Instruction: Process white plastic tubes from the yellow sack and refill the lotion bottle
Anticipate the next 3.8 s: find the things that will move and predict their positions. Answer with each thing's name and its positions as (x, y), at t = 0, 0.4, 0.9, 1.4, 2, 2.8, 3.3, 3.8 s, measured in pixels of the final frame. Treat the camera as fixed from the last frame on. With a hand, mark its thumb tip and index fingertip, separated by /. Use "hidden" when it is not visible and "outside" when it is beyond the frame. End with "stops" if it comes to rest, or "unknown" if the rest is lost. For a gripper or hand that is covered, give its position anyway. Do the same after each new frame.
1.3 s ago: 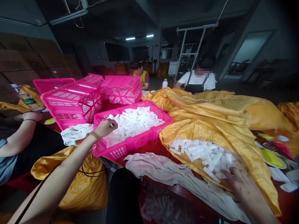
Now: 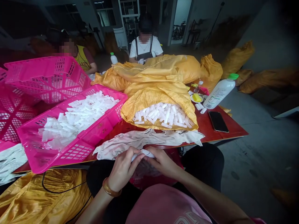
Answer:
small white plastic insert: (136, 156) (140, 152) (144, 152) (145, 155) (149, 154) hidden hidden hidden
white plastic tube: hidden hidden hidden hidden hidden (164, 131) (142, 149) (149, 155)
small white plastic insert: hidden hidden hidden hidden hidden hidden (100, 141) (137, 155)
left hand: (141, 156)/(140, 155) (135, 153)/(137, 150) (140, 157)/(142, 166) (143, 163)/(142, 158) (128, 159)/(131, 150) (88, 126)/(83, 127) (105, 145)/(107, 145) (137, 160)/(139, 155)
right hand: (145, 158)/(143, 157) (143, 161)/(142, 163) (147, 158)/(144, 153) (151, 157)/(147, 153) (157, 163)/(152, 151) (164, 132)/(165, 128) (138, 154)/(138, 154) (145, 159)/(143, 158)

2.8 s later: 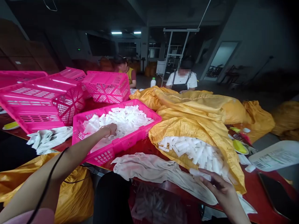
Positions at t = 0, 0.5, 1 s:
white plastic tube: (200, 174) (174, 187) (180, 200)
small white plastic insert: hidden (139, 158) (171, 195)
left hand: (120, 132)/(116, 131) (143, 165)/(141, 165) (170, 202)/(173, 195)
right hand: (201, 177)/(200, 170) (170, 194)/(167, 192) (176, 205)/(172, 200)

